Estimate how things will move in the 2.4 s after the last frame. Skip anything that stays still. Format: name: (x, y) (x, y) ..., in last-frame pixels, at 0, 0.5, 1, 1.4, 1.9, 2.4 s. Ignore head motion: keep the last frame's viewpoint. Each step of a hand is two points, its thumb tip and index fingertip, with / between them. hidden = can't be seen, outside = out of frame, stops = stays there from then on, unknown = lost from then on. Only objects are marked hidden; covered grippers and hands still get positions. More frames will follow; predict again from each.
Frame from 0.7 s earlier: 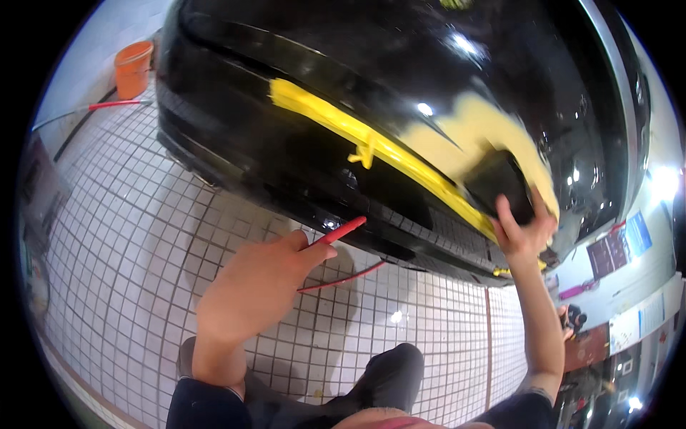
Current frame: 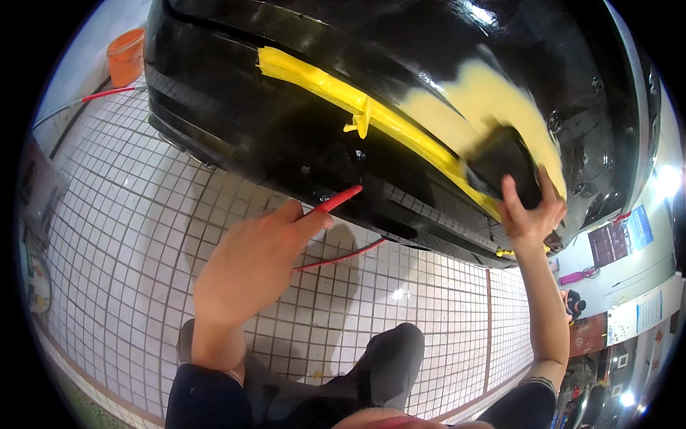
black sanding block: (502, 166) (514, 189) (431, 97) (549, 220) (443, 109) (477, 142)
red water hose: (326, 207) (319, 207) (355, 226) (392, 207) (243, 113) (257, 131)
left hand: (293, 245)/(323, 222) (281, 247)/(309, 225) (329, 257)/(362, 244) (353, 239)/(390, 221) (204, 161)/(235, 126) (235, 165)/(237, 117)
right hand: (501, 193)/(497, 172) (507, 205)/(503, 188) (459, 127)/(447, 90) (531, 231)/(537, 220) (456, 148)/(443, 120) (489, 176)/(490, 145)

